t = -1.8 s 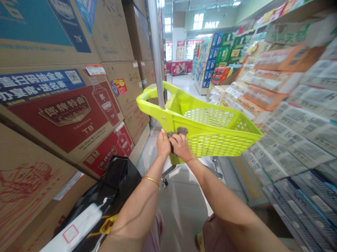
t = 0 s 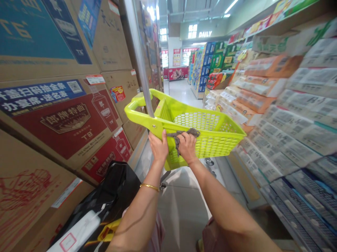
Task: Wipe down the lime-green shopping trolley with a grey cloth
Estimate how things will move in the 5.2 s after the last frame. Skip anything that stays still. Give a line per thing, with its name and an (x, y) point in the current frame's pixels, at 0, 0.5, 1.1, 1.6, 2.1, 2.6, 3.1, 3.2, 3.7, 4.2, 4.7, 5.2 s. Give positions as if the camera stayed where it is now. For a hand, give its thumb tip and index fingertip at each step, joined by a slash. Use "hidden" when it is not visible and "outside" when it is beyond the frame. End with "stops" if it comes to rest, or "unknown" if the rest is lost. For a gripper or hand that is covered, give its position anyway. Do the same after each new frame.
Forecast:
lime-green shopping trolley: (186, 129) (183, 127) (189, 132) (184, 132) (190, 132) (187, 131) (184, 133) stops
grey cloth: (183, 136) (177, 135) (171, 124) (179, 134) (168, 131) (173, 134) (179, 137) (184, 138) (178, 135) (191, 140) (185, 141) (174, 139)
left hand: (164, 131)/(153, 129) (166, 133)/(153, 130) (164, 136)/(154, 131) (162, 135)/(151, 131) (162, 137)/(153, 130) (161, 132)/(154, 123) (173, 128)/(174, 120) (173, 128)/(174, 124) (173, 128)/(174, 130) (172, 129)/(175, 129) (165, 127)/(169, 129) (168, 128)/(170, 130)
right hand: (180, 139)/(176, 136) (175, 140)/(171, 137) (169, 128)/(167, 119) (176, 130)/(176, 125) (166, 127)/(167, 121) (171, 129)/(172, 124) (178, 131)/(178, 127) (181, 132)/(183, 128) (174, 131)/(174, 126) (189, 134)/(190, 132) (182, 136)/(183, 134) (173, 135)/(172, 127)

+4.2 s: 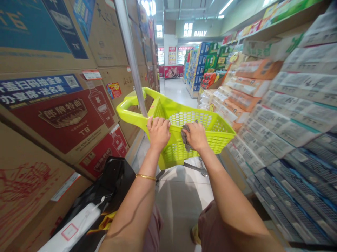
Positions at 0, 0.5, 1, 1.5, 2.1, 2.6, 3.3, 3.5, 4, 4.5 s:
grey cloth: (186, 135) (180, 136) (170, 134) (182, 136) (182, 136) (174, 134) (185, 136) (179, 134) (193, 138) (181, 134)
left hand: (169, 124)/(171, 125) (162, 123)/(166, 125) (165, 123)/(167, 125) (165, 123)/(167, 125) (165, 124)/(167, 125) (166, 123)/(168, 125) (167, 124)/(171, 123) (175, 127)/(178, 126) (179, 127)/(178, 127) (178, 126)/(178, 127)
right hand: (184, 130)/(185, 128) (178, 132)/(179, 129) (169, 130)/(168, 123) (181, 131)/(180, 127) (181, 132)/(180, 126) (174, 130)/(172, 123) (185, 131)/(183, 126) (179, 130)/(177, 124) (194, 134)/(191, 128) (181, 130)/(179, 125)

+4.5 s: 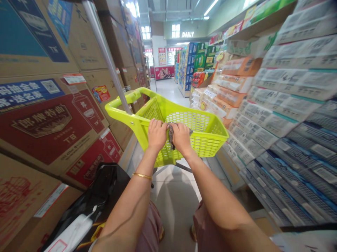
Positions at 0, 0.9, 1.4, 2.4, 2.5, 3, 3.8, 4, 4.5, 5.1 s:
lime-green shopping trolley: (167, 129) (167, 129) (163, 129) (162, 129) (161, 129) (161, 128) (161, 128) (161, 129) (160, 129) (163, 128)
grey cloth: (172, 134) (171, 135) (180, 139) (178, 136) (178, 136) (189, 139) (189, 139) (184, 138) (187, 139) (188, 139)
left hand: (168, 126)/(168, 127) (167, 126)/(167, 128) (174, 129)/(176, 130) (175, 128)/(176, 131) (175, 128)/(175, 131) (175, 128)/(176, 131) (176, 128)/(177, 131) (177, 128)/(178, 131) (176, 129)/(176, 131) (184, 130)/(183, 133)
right hand: (172, 130)/(170, 125) (172, 130)/(170, 125) (181, 133)/(178, 129) (178, 131)/(176, 129) (177, 131)/(176, 128) (188, 133)/(187, 130) (188, 133)/(187, 129) (184, 132)/(181, 129) (185, 133)/(184, 129) (190, 135)/(186, 129)

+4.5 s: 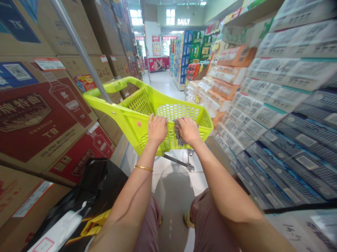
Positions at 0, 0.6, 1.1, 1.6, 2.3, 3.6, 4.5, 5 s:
grey cloth: (179, 132) (180, 131) (189, 133) (184, 132) (178, 131) (190, 136) (198, 136) (188, 133)
left hand: (167, 121)/(168, 123) (176, 122)/(175, 126) (177, 122)/(175, 126) (175, 123)/(173, 126) (175, 123)/(173, 127) (174, 122)/(173, 125) (183, 124)/(181, 128) (183, 125)/(180, 128)
right hand: (177, 126)/(176, 121) (182, 128)/(178, 121) (188, 127)/(186, 123) (184, 128)/(181, 123) (179, 127)/(176, 123) (189, 129)/(187, 124) (196, 130)/(195, 126) (188, 129)/(185, 124)

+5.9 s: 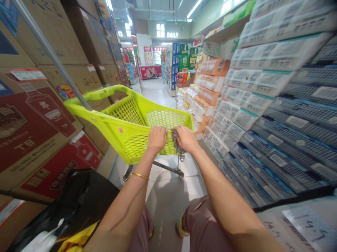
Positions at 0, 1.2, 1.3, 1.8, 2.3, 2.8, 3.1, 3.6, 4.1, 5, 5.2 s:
grey cloth: (176, 141) (190, 140) (185, 140) (187, 139) (184, 138) (179, 137) (178, 137) (174, 151) (178, 139) stops
left hand: (167, 130)/(166, 134) (175, 131)/(175, 134) (175, 132)/(175, 134) (175, 134)/(177, 130) (167, 145)/(170, 140) (164, 148)/(165, 146) (166, 146)/(166, 148) stops
right hand: (175, 135)/(173, 130) (187, 136)/(184, 132) (183, 136)/(180, 132) (185, 136)/(183, 130) (188, 139)/(182, 132) (184, 143)/(177, 137) (182, 141)/(175, 136) (175, 155)/(173, 153) (182, 139)/(177, 135) (179, 141)/(172, 138) (177, 145)/(173, 142)

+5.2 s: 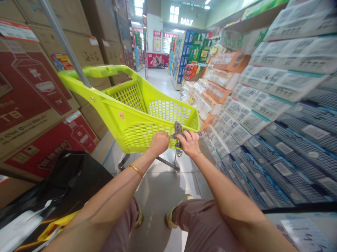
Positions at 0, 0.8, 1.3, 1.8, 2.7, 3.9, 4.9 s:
grey cloth: (179, 133) (179, 133) (175, 139) (176, 141) (174, 141) (172, 142) (170, 144)
left hand: (169, 139)/(167, 141) (168, 139)/(167, 141) (167, 139)/(167, 140) (167, 139)/(166, 140) (168, 139)/(167, 140) (162, 137)/(162, 138) (162, 137)/(161, 138)
right hand: (179, 140)/(175, 136) (182, 137)/(178, 131) (178, 143)/(174, 141) (178, 146)/(174, 143) (176, 146)/(173, 144) (166, 147)/(165, 145) (167, 148)/(165, 147)

